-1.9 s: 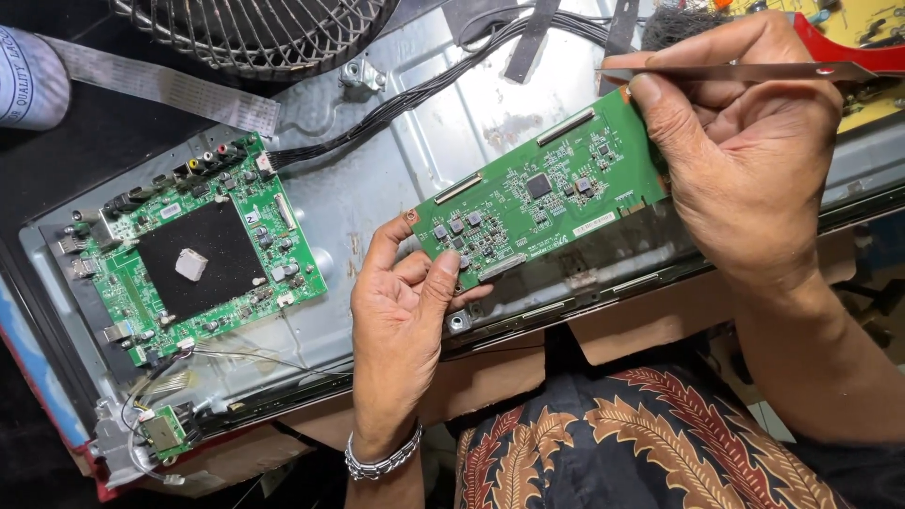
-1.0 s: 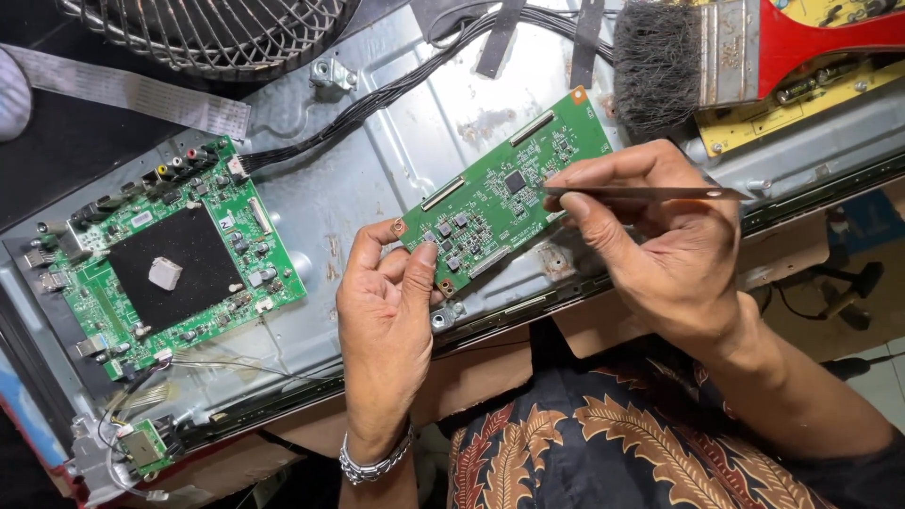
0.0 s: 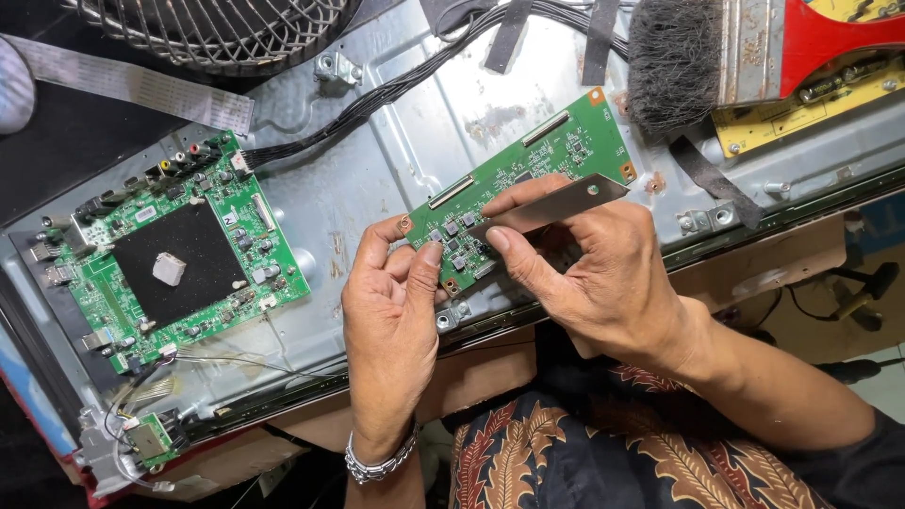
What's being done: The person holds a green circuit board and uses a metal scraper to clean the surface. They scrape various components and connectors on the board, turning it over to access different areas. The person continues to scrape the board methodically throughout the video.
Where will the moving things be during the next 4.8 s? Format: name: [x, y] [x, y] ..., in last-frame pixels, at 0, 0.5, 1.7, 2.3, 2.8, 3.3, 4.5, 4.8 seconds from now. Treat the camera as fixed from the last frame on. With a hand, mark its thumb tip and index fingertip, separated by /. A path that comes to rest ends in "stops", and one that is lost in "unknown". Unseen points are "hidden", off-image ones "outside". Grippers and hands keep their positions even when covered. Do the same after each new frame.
metal cutter blade: [549, 208] [544, 209] [531, 297] [533, 306] stops
right hand: [495, 233]/[495, 230] [489, 231]/[490, 223] [509, 274]/[486, 258] [521, 283]/[487, 269] [516, 278]/[483, 263] stops

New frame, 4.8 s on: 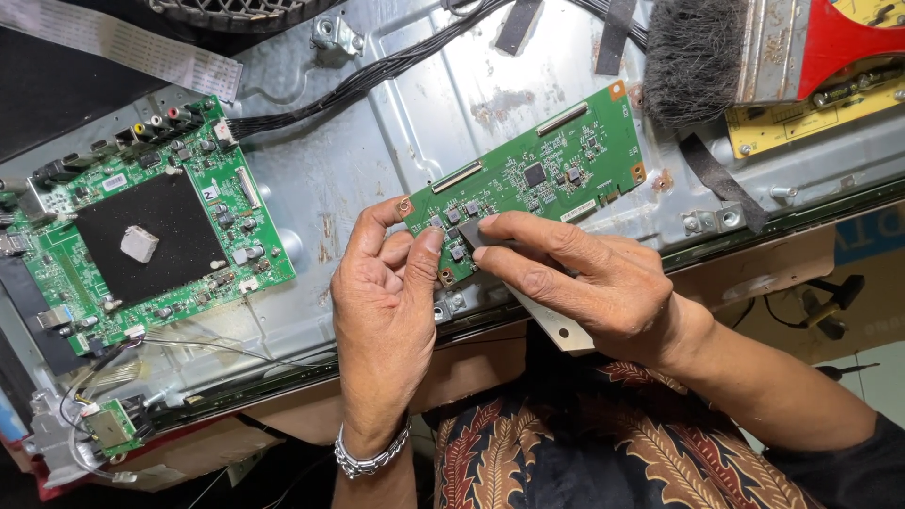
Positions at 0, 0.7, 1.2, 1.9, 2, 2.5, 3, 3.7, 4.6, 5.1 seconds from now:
long green circuit board: [525, 182] [524, 182] [463, 84] stops
metal cutter blade: [530, 300] [546, 296] [671, 221] [546, 184] [544, 185] [540, 187] [552, 197] [546, 194] stops
left hand: [434, 234]/[425, 213] [434, 235]/[425, 214] [445, 222]/[399, 156] [456, 205]/[435, 177] [456, 205]/[434, 177] [456, 207]/[434, 178] stops
right hand: [513, 268]/[485, 254] [521, 279]/[497, 255] [620, 214]/[615, 181] [495, 183]/[497, 163] [496, 185]/[499, 165] [495, 188]/[498, 165] [505, 188]/[514, 172] [498, 191]/[504, 171] [502, 188]/[511, 172] [497, 189]/[503, 172]

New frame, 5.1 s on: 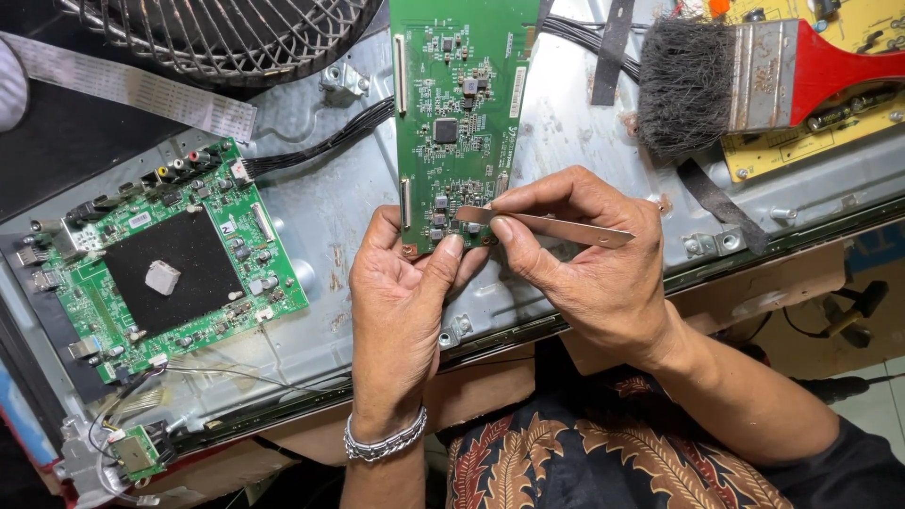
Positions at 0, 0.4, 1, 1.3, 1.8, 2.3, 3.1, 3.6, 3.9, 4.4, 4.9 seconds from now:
long green circuit board: [458, 122] [458, 122] [457, 122] [458, 122] [454, 117] [461, 120] [519, 181] [514, 192] [512, 218] [533, 242] [527, 241]
metal cutter blade: [544, 225] [550, 227] [544, 226] [544, 227] [581, 224] [601, 225] [751, 161] [740, 162] [737, 225] [737, 266] [721, 266]
left hand: [461, 239]/[439, 217] [460, 239]/[438, 217] [460, 239]/[437, 217] [461, 239]/[437, 211] [463, 244]/[442, 200] [475, 250]/[456, 184] [474, 289]/[457, 209] [456, 284]/[445, 208] [520, 322]/[444, 201] [540, 331]/[454, 210] [523, 319]/[461, 220]
right hand: [498, 223]/[503, 206] [502, 224]/[510, 205] [500, 224]/[505, 208] [498, 226]/[506, 207] [534, 212]/[542, 196] [547, 214]/[556, 197] [693, 143]/[700, 126] [682, 144]/[685, 129] [671, 213]/[678, 194] [667, 250]/[678, 240] [659, 258]/[664, 244]

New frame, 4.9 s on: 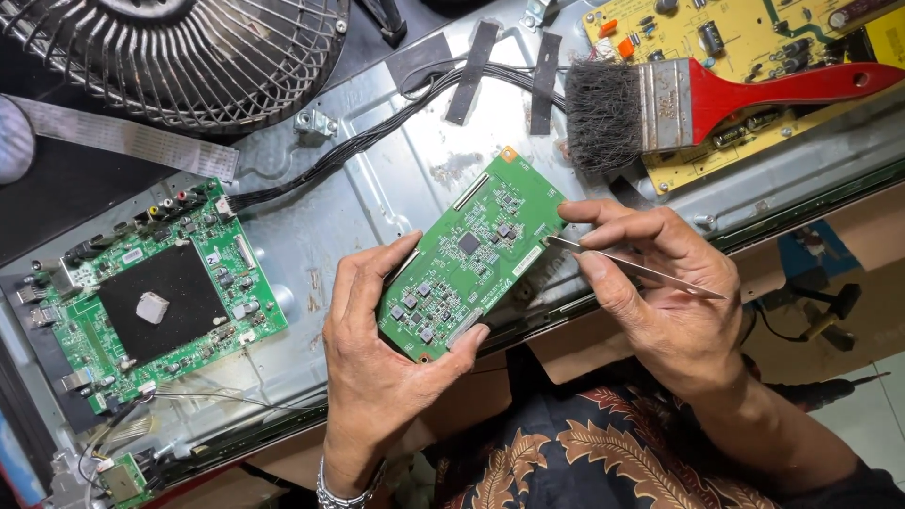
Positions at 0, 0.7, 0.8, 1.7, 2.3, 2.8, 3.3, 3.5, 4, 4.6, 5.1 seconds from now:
metal cutter blade: [636, 266] [625, 277] [624, 277] [557, 266] [602, 263] [572, 235] [558, 234] [557, 233] [560, 228] [563, 228] [564, 222]
right hand: [586, 262]/[590, 250] [582, 269]/[585, 257] [579, 271]/[585, 255] [516, 251]/[514, 234] [540, 288]/[537, 247] [508, 246]/[524, 252] [501, 243]/[509, 243] [498, 243]/[509, 243] [503, 235]/[514, 236] [505, 233]/[515, 236] [508, 227]/[519, 231]

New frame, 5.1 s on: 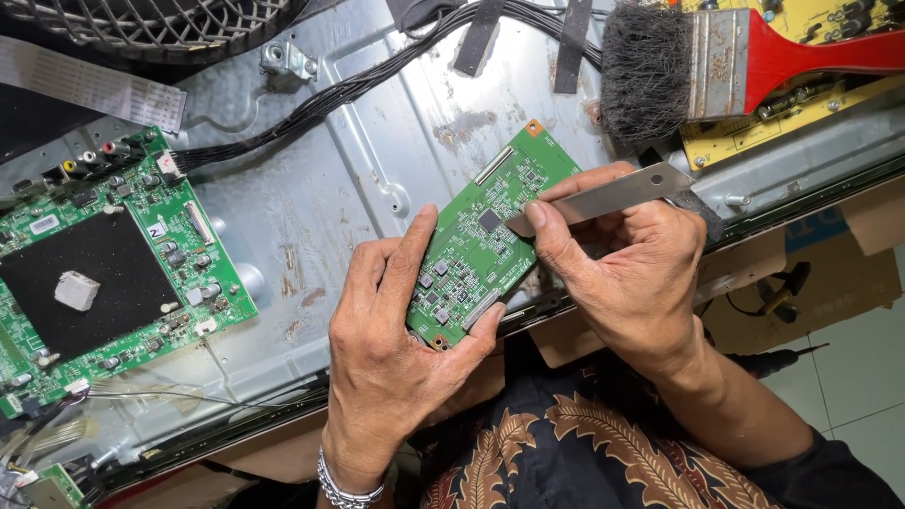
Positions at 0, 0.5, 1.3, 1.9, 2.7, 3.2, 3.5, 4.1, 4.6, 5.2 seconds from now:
long green circuit board: [489, 235] [488, 243] [485, 242] [486, 240] [497, 278] [471, 295] [479, 298] [461, 306] stops
metal cutter blade: [600, 199] [702, 190] [589, 207] [584, 209] [767, 164] [693, 305] [656, 283] [582, 310] [573, 307] [575, 311]
left hand: [491, 300]/[427, 209] [488, 316]/[425, 216] [491, 312]/[429, 216] [492, 314]/[428, 213] [475, 363]/[435, 228] [395, 283]/[364, 179] [372, 201]/[431, 177] [350, 205]/[427, 184] stops
right hand: [532, 204]/[542, 208] [606, 203]/[619, 194] [522, 227]/[528, 223] [518, 226]/[523, 226] [642, 194]/[645, 186] [646, 307]/[648, 288] [587, 299]/[583, 284] [518, 313]/[518, 285] [511, 308]/[511, 284] [511, 311]/[516, 295]

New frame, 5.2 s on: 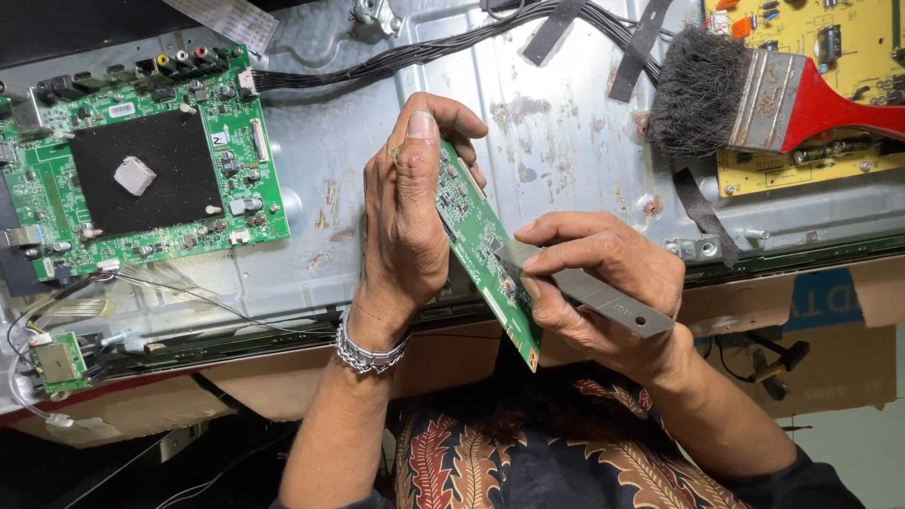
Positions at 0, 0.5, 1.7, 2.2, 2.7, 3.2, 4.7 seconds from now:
long green circuit board: [482, 247] [484, 249] [486, 249] [462, 247] [425, 228] [436, 222] [451, 207]
metal cutter blade: [585, 287] [586, 280] [590, 279] [639, 259] [610, 239] [610, 259] [613, 269]
left hand: [415, 123]/[482, 144] [418, 122]/[483, 146] [419, 123]/[485, 141] [363, 98]/[447, 98] [308, 77]/[427, 61] [308, 89]/[433, 32] [326, 115]/[426, 38]
right hand: [526, 276]/[535, 262] [529, 266]/[536, 255] [533, 269]/[540, 254] [606, 267]/[589, 253] [545, 256]/[543, 233] [549, 274]/[543, 254] [549, 263]/[551, 253]

